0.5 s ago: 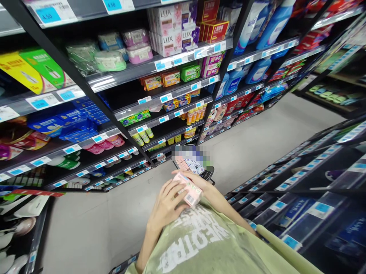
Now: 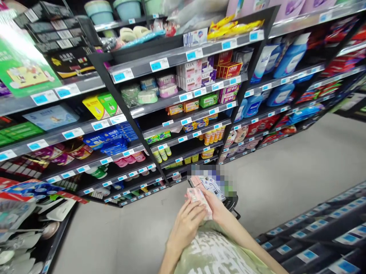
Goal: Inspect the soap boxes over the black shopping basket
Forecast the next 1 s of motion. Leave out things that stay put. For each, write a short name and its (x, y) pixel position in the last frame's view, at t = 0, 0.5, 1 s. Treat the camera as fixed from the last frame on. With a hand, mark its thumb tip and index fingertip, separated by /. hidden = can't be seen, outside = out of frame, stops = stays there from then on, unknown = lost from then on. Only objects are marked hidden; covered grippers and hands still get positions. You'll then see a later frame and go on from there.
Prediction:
pink soap box: (200, 202) (188, 204) (186, 199)
left hand: (199, 216)/(207, 211) (188, 208)/(188, 197) (181, 197)/(179, 191)

